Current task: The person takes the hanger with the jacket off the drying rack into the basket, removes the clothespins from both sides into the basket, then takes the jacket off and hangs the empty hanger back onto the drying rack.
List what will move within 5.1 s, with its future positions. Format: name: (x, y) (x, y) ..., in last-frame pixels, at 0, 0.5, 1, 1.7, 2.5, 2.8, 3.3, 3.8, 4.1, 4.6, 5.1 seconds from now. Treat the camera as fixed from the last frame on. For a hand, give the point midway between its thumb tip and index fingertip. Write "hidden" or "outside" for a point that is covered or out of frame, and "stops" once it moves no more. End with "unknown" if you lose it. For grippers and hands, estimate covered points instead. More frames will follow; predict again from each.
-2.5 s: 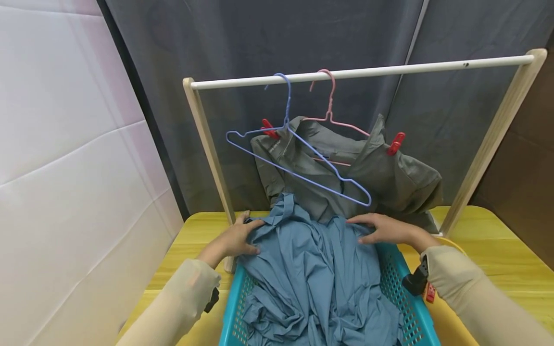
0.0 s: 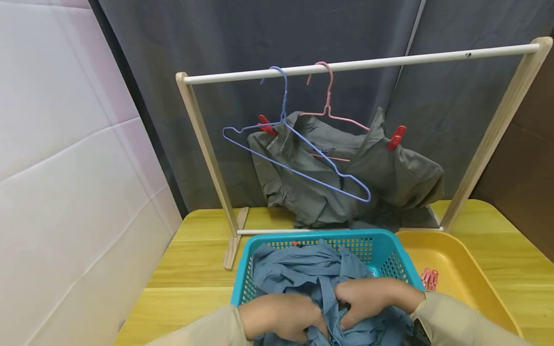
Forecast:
right hand: (330, 319) (323, 335) (327, 326) (327, 292) (370, 238) (384, 224) (393, 213) (407, 199) (410, 191) (411, 182) (415, 175)

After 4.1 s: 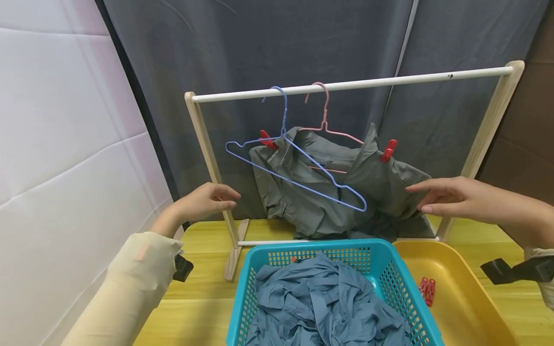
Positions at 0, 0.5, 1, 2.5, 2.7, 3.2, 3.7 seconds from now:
left hand: (226, 202) (212, 191) (201, 185) (201, 175) stops
right hand: (403, 199) (403, 190) (406, 184) (412, 164) (409, 162) (394, 167) (391, 168)

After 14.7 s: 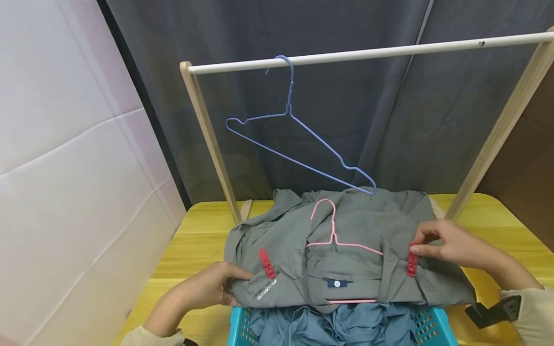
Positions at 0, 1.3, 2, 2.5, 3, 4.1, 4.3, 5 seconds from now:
red clothespin: (412, 262) (451, 238) (469, 243) (461, 250) (459, 250) hidden hidden hidden
right hand: (399, 251) (444, 232) (460, 238) (446, 247) (439, 251) unknown

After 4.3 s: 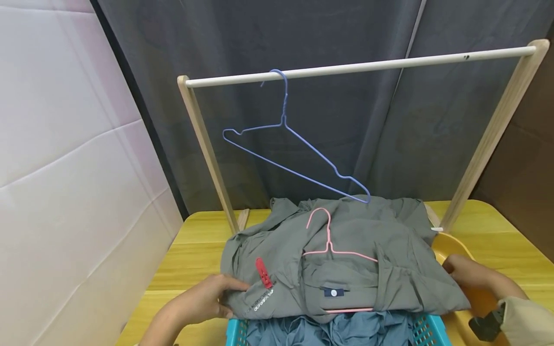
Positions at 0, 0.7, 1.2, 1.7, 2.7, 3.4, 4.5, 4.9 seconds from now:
grey jacket: (337, 260) (337, 261) (337, 261) (337, 260) (338, 260) (338, 261) (350, 251) (343, 250)

